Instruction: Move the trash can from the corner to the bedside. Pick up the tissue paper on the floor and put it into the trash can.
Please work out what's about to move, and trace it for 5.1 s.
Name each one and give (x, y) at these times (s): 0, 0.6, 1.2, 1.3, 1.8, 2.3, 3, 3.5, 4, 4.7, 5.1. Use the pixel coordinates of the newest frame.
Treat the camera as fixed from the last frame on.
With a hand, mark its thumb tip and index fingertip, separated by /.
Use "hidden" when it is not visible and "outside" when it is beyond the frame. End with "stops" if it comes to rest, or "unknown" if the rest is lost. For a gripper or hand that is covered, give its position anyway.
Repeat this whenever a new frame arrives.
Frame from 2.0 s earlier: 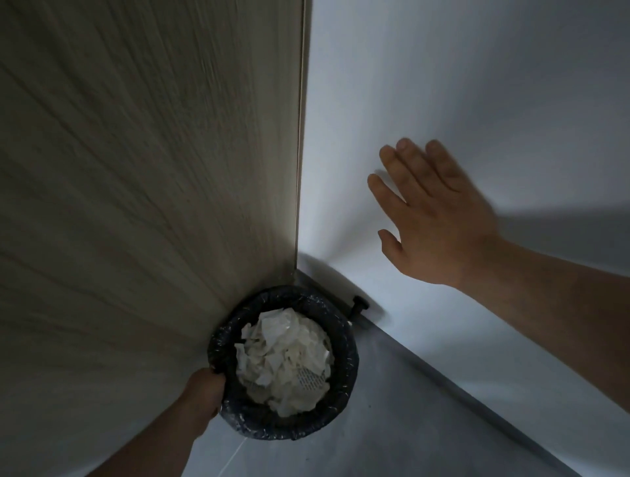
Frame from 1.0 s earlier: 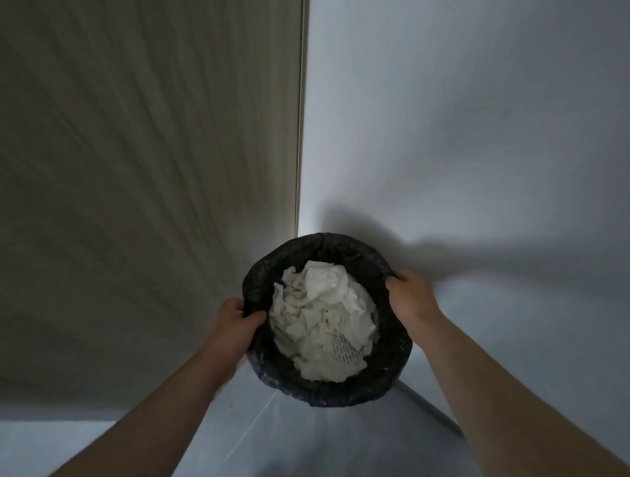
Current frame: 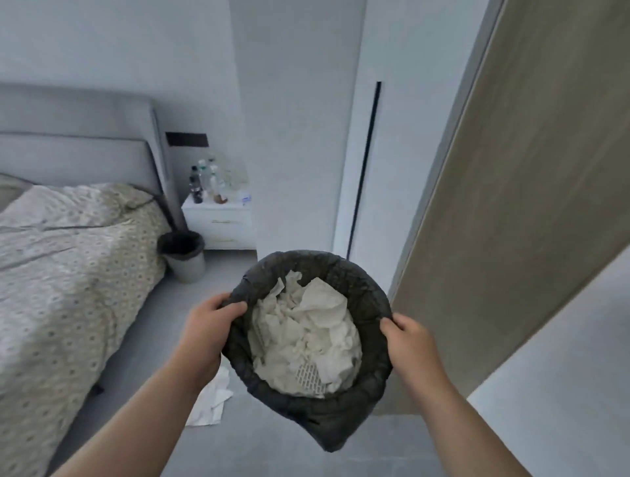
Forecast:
trash can with black liner: (308, 340) (82, 339) (68, 259) (64, 255) (61, 261) (170, 312) (239, 378) (245, 382) stops
left hand: (247, 308)/(254, 299) outside outside outside (4, 247)/(10, 242) (136, 300)/(144, 288) (213, 365)/(223, 358) (220, 372)/(229, 365) (222, 372)/(231, 366) (168, 348)/(173, 343) (144, 378)/(147, 374)
right hand: (382, 321)/(379, 336) (161, 280)/(169, 298) (122, 219)/(125, 233) (117, 216)/(120, 229) (111, 243)/(106, 248) (207, 306)/(202, 314) (267, 381)/(263, 380) (271, 384)/(269, 386) (273, 386)/(267, 386) (222, 359)/(228, 349) (183, 371)/(187, 363)

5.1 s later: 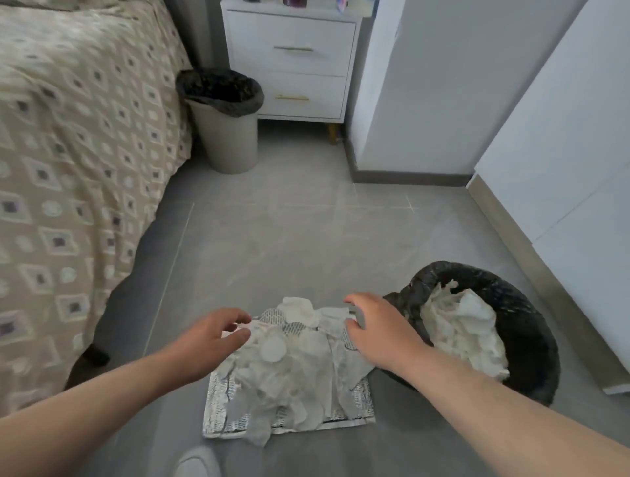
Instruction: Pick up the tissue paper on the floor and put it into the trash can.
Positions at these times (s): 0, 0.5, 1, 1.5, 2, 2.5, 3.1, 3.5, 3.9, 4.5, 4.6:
large bunch of white tissues: (287, 366) (295, 364) (284, 368) (277, 369) (276, 351) (289, 322) (467, 262) (518, 303) (517, 311) (464, 322) (453, 321)
left hand: (249, 331)/(255, 321) (292, 358)/(275, 330) (262, 359)/(257, 331) (253, 354)/(246, 328) (246, 338)/(240, 310) (262, 316)/(250, 280) (441, 250)/(420, 217) (485, 288)/(462, 269) (499, 310)/(473, 287) (420, 311)/(420, 290) (418, 314)/(419, 292)
right hand: (346, 315)/(342, 295) (306, 359)/(318, 333) (320, 357)/(312, 360) (310, 366)/(305, 340) (315, 353)/(305, 340) (331, 325)/(325, 318) (491, 280)/(492, 274) (552, 315)/(562, 318) (542, 315)/(543, 315) (479, 314)/(473, 313) (462, 322)/(465, 304)

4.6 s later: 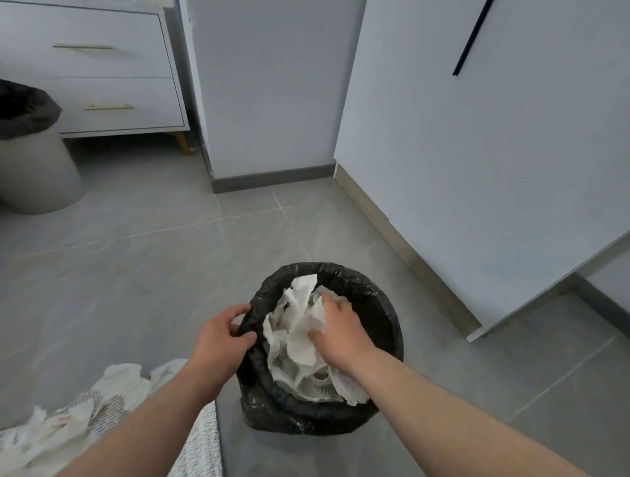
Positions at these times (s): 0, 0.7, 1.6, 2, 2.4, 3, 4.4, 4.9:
large bunch of white tissues: (303, 329) (306, 346) (306, 346) (306, 346) (306, 346) (306, 346) (306, 346) hidden
bunch of crumpled white tissues: (89, 408) (89, 408) (78, 462) (77, 456) (57, 464) outside (334, 289) (293, 335)
left hand: (252, 339)/(254, 310) (74, 363)/(79, 347) outside/(57, 457) outside/(43, 459) outside/(9, 446) outside (285, 309)/(262, 274) (252, 372)/(245, 310)
right hand: (308, 329)/(314, 305) (226, 293)/(239, 254) (123, 440)/(110, 406) (127, 424)/(123, 424) (125, 434)/(118, 415) (86, 405)/(78, 412) (356, 288)/(349, 286) (296, 358)/(294, 312)

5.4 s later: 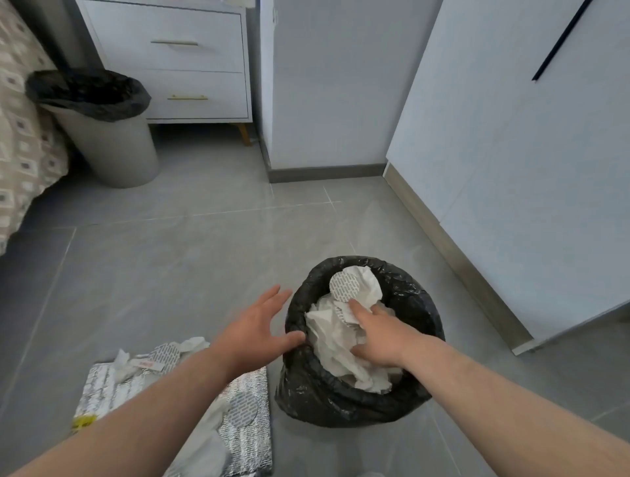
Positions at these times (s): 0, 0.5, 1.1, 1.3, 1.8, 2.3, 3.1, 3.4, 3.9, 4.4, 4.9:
bunch of crumpled white tissues: (346, 320) (359, 330) (359, 330) (359, 330) (359, 330) (359, 330) (359, 330) hidden hidden hidden hidden
white tissue sheets: (172, 369) (172, 369) (176, 386) (180, 383) (169, 381) (159, 381) (270, 314) (369, 293) (396, 319) (387, 327) (348, 327)
left hand: (306, 334)/(292, 286) (114, 391)/(117, 381) (160, 387)/(166, 342) (152, 388)/(165, 357) (129, 373)/(146, 362) (101, 375)/(117, 375) (184, 281)/(197, 294) (301, 287)/(320, 288) (341, 319)/(337, 304) (322, 344)/(310, 309) (327, 360)/(303, 291)
right hand: (350, 349)/(349, 296) (254, 293)/(253, 300) (181, 403)/(193, 353) (194, 405)/(196, 367) (184, 386)/(188, 372) (194, 369)/(195, 358) (308, 287)/(307, 280) (410, 285)/(411, 275) (452, 302)/(455, 295) (421, 310)/(412, 303) (347, 352)/(361, 309)

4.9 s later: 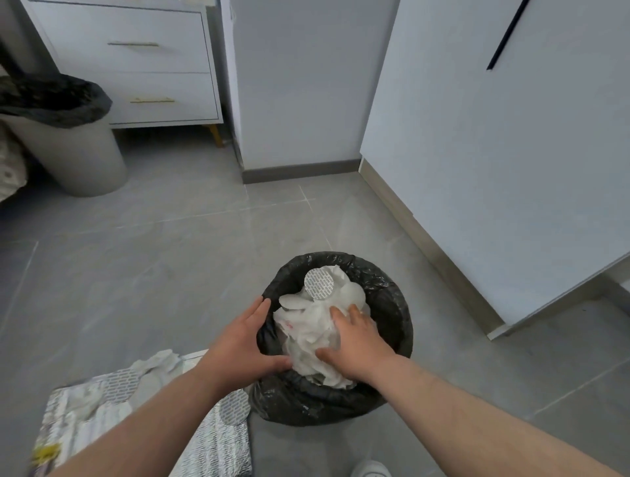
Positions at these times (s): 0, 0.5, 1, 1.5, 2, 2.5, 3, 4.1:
white tissue sheets: (317, 325) (334, 332) stops
tissue scraps with round printed paper: (118, 386) (118, 386) (118, 386) (127, 381) (121, 388) (113, 397) (89, 391) (315, 305)
small white tissue scraps: (208, 392) (208, 392) (190, 388) (203, 387) (167, 394) (137, 387) (141, 392) (390, 283)
left hand: (293, 359)/(269, 291) (179, 356)/(176, 339) (115, 402)/(96, 364) (144, 387)/(112, 372) (126, 400)/(116, 384) (116, 408)/(111, 391) (102, 395)/(93, 376) (331, 323)/(324, 310)
right hand: (315, 350)/(331, 305) (275, 288)/(285, 275) (190, 395)/(193, 367) (205, 419)/(197, 384) (188, 392)/(180, 395) (165, 396)/(150, 381) (170, 373)/(163, 377) (393, 290)/(395, 286)

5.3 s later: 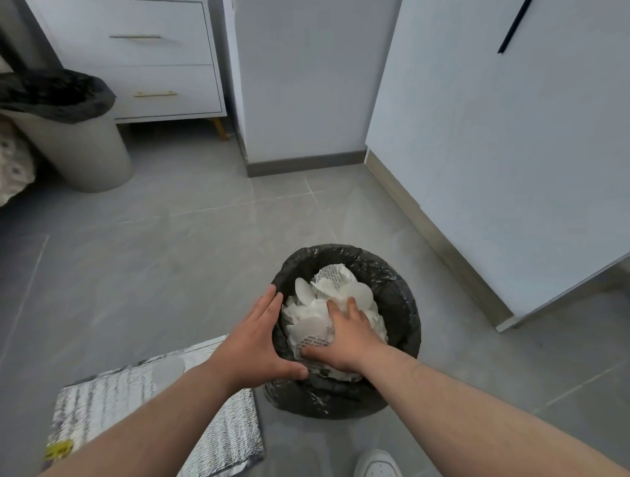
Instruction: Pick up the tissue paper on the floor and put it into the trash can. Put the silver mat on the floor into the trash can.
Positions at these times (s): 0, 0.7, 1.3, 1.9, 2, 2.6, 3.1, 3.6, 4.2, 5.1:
silver foil mat: (157, 413) (157, 413) (157, 413) (157, 413) (157, 413) (157, 413) (157, 413) (157, 413) (157, 413) (140, 427)
small white tissue scraps: (345, 297) (300, 305) hidden hidden hidden hidden hidden hidden hidden hidden
tissue scraps with round printed paper: outside outside outside (146, 453) (140, 444) (166, 325) (334, 332) (317, 349) stops
small white tissue wad: hidden (149, 387) (158, 388) (157, 395) (156, 393) (228, 285) (377, 278) (381, 296) (338, 284) hidden
left hand: (308, 372)/(281, 285) (88, 418)/(73, 393) outside/(156, 421) (139, 449)/(140, 442) (131, 445)/(132, 445) (165, 331)/(155, 310) (332, 333)/(338, 295) (327, 334)/(300, 281) (277, 350)/(259, 307) (144, 421)/(128, 430)
right hand: (300, 354)/(331, 297) (162, 341)/(175, 316) (157, 399)/(150, 368) (156, 402)/(161, 372) (157, 393)/(158, 385) (221, 289)/(227, 285) (379, 280)/(377, 266) (393, 297)/(379, 279) (353, 298)/(347, 285) (280, 295)/(282, 274)

